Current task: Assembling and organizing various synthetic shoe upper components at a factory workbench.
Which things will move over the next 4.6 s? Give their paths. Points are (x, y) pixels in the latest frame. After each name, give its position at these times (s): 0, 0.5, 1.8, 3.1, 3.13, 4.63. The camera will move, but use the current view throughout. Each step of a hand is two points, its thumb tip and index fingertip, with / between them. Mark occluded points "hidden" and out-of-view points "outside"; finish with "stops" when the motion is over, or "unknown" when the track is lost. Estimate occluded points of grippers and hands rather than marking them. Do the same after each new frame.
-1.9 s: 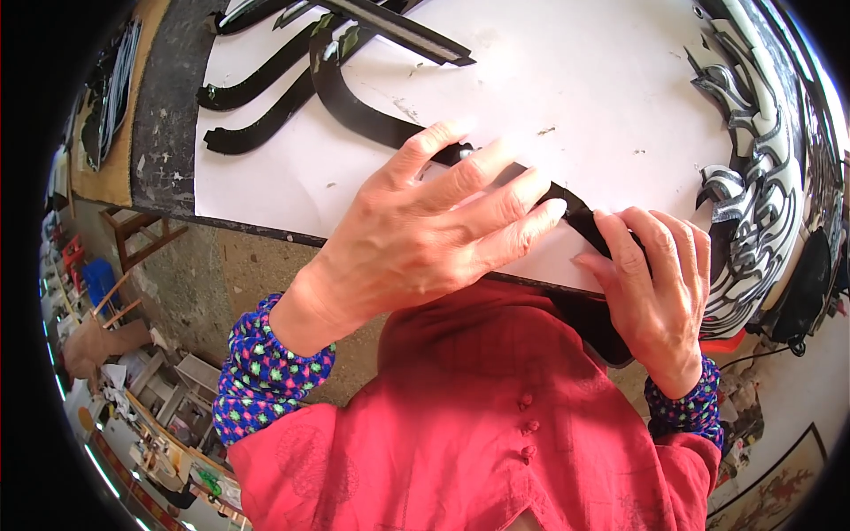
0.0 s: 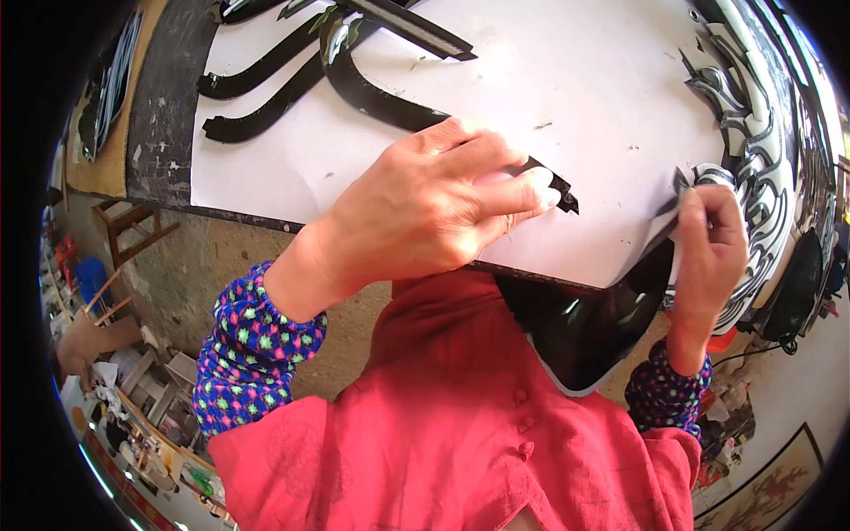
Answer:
curved glossy black strip: (418, 119) (412, 122) (425, 165) (113, 115) (111, 117) (453, 135)
glossy black shoe upper panel: (584, 332) (610, 323) (556, 303) (554, 291) (554, 291) (573, 304)
left hand: (505, 211)/(545, 194) (488, 221)/(533, 192) (507, 210)/(540, 197) (110, 159)/(125, 124) (112, 161)/(127, 128) (527, 173)/(568, 178)
right hand: (682, 195)/(681, 197) (695, 215)/(679, 206) (601, 186)/(629, 201) (595, 191)/(629, 206) (596, 191)/(629, 206) (626, 205)/(643, 186)

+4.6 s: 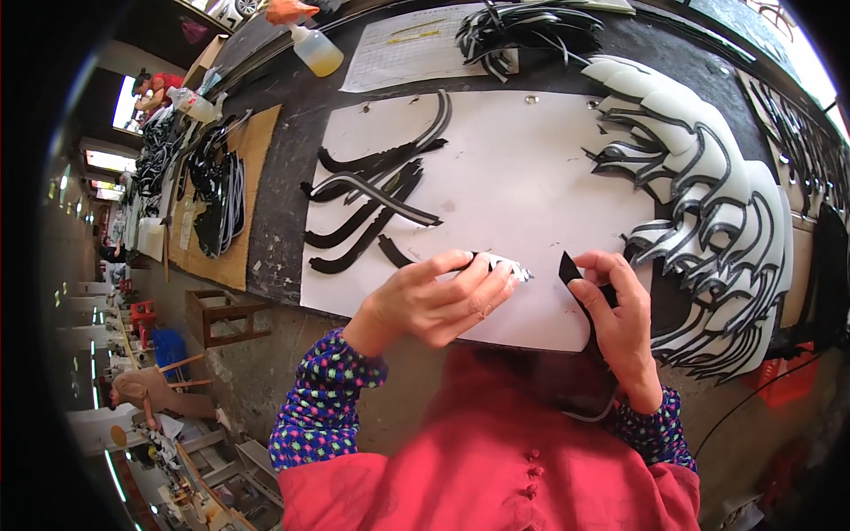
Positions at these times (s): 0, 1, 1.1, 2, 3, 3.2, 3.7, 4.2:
curved glossy black strip: (432, 269) (427, 285) (423, 287) (403, 290) (420, 300) (419, 299) (421, 297) (424, 288)
glossy black shoe upper panel: (582, 382) (515, 131) stops
glossy black shoe upper panel: hidden hidden hidden (650, 316) (604, 351) stops
left hand: (481, 283)/(504, 280) (496, 308)/(520, 300) (495, 308)/(520, 300) (478, 311)/(495, 299) (487, 326)/(507, 308) (488, 326)/(512, 307) (488, 328)/(508, 309) (492, 314)/(507, 308)
right hand: (572, 286)/(581, 268) (711, 139)/(732, 122) (718, 159)/(741, 144) (660, 264)/(642, 265) (573, 297)/(579, 288) stops

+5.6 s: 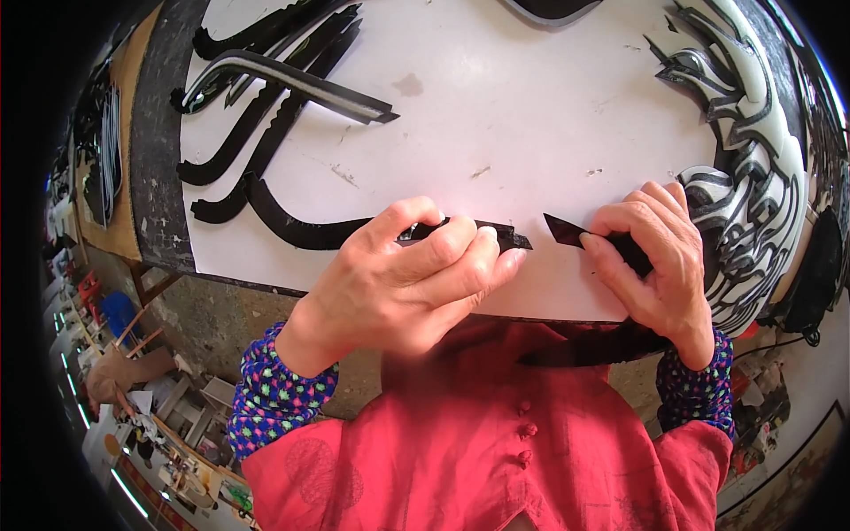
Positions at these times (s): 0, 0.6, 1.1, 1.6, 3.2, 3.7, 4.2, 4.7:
glossy black shoe upper panel: (624, 342) (629, 347) (646, 359) (594, 351) (599, 349) (599, 349) (600, 348) (607, 349)
left hand: (468, 267)/(514, 256) (463, 272)/(506, 257) (450, 264)/(482, 241) (458, 270)/(487, 249) stops
right hand: (591, 239)/(602, 231) (580, 236)/(592, 235) (581, 264)/(588, 255) (560, 252)/(572, 245) (567, 250)/(577, 247) (568, 244)/(577, 237) (572, 250)/(586, 244) (595, 251)/(605, 243)

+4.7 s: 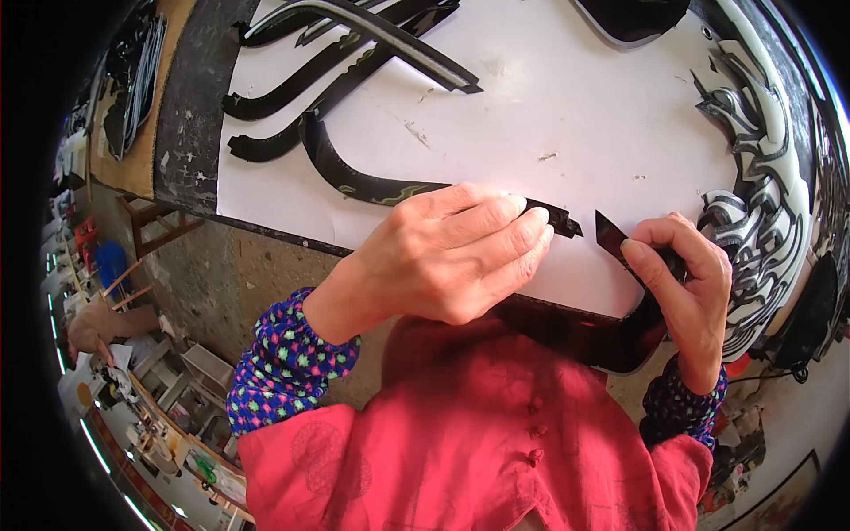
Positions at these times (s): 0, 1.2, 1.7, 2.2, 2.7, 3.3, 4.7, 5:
curved glossy black strip: (405, 194) (403, 194) (402, 194) (400, 191) (402, 194) (369, 194) hidden hidden
glossy black shoe upper panel: (631, 17) (631, 17) (631, 17) (631, 17) (631, 17) (631, 17) outside outside
glossy black shoe upper panel: (631, 341) (630, 340) (630, 339) (631, 339) (630, 341) (617, 343) (610, 358) (623, 410)
left hand: (510, 249)/(537, 233) (507, 255)/(538, 233) (508, 257)/(536, 234) (507, 256)/(534, 233) (505, 258)/(536, 235) (472, 217)/(525, 188) (605, 37)/outside (593, 40)/outside
right hand: (629, 251)/(638, 245) (606, 241)/(614, 237) (615, 241)/(620, 235) (609, 238)/(614, 232) (606, 239)/(614, 234) (604, 212)/(613, 210) (555, 243)/(569, 238) (615, 384)/(629, 365)

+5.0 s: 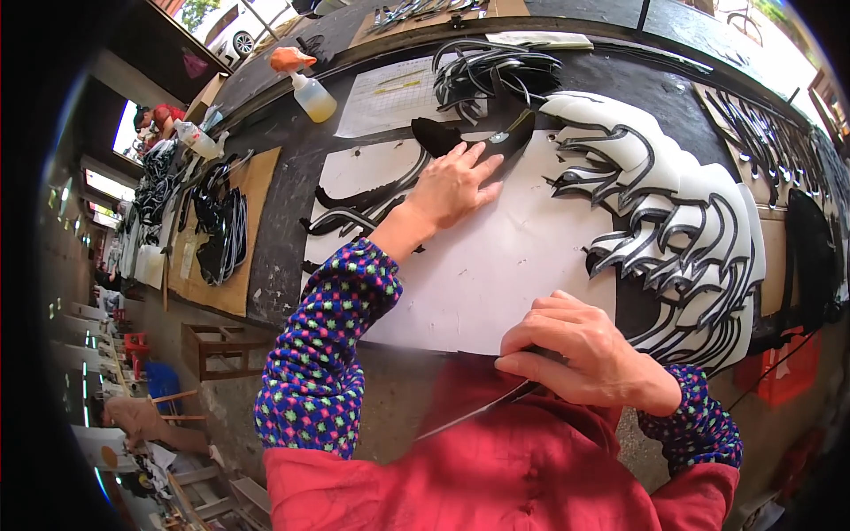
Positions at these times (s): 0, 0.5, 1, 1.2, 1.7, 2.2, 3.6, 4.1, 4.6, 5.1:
glossy black shoe upper panel: (494, 149) (487, 73) (492, 156) stops
glossy black shoe upper panel: (529, 386) (597, 407) (595, 415) (562, 388) (554, 367) (544, 355) (544, 352) (546, 354) (544, 356) (556, 361)
curved black strip with grey-striped backing: (356, 219) (356, 219) (344, 231) (354, 245) (390, 274) (393, 276) (392, 282) (393, 284) (390, 283) (384, 284)
left hand: (495, 191)/(493, 156) (473, 102)/(467, 66) (394, 242)/(392, 236) (417, 260)/(423, 251) (457, 318)/(472, 297) (461, 323)/(472, 304) (455, 328)/(472, 303) (460, 328)/(484, 300) (458, 328)/(483, 297) (449, 325)/(471, 297)
right hand: (506, 364)/(513, 351) (621, 316)/(626, 311) (558, 345)/(566, 339) (542, 324)/(552, 321) (530, 306)/(536, 301) (519, 301)/(524, 295) (513, 296)/(521, 293) (514, 297)/(523, 293) (516, 299)/(521, 282) (520, 291)/(521, 270)

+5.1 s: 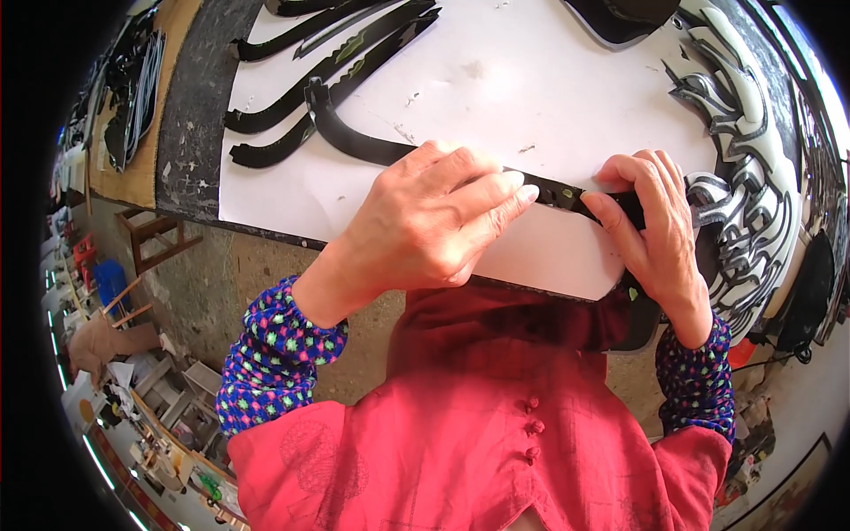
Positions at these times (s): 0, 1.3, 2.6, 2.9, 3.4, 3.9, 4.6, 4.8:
glossy black shoe upper panel: (624, 319) (629, 331) (495, 436) (490, 444) (471, 468) (495, 451) (507, 472) (505, 473)
curved black strip with grey-striped backing: (398, 155) (396, 154) (380, 313) (357, 346) (485, 364) (631, 305) (654, 316) (653, 314)
left hand: (475, 224)/(527, 190) (447, 175)/(465, 167) (404, 443)/(317, 261) (387, 448)/(287, 277) (479, 436)/(428, 319) (541, 418)/(533, 369) (558, 409)/(563, 381) (553, 407)/(557, 387)
right hand: (592, 199)/(607, 173) (550, 92)/(528, 55) (537, 335)/(539, 329) (521, 362)/(520, 350) (538, 407)/(513, 374) (599, 330)/(592, 348) (607, 342)/(609, 358) (598, 346)/(612, 361)

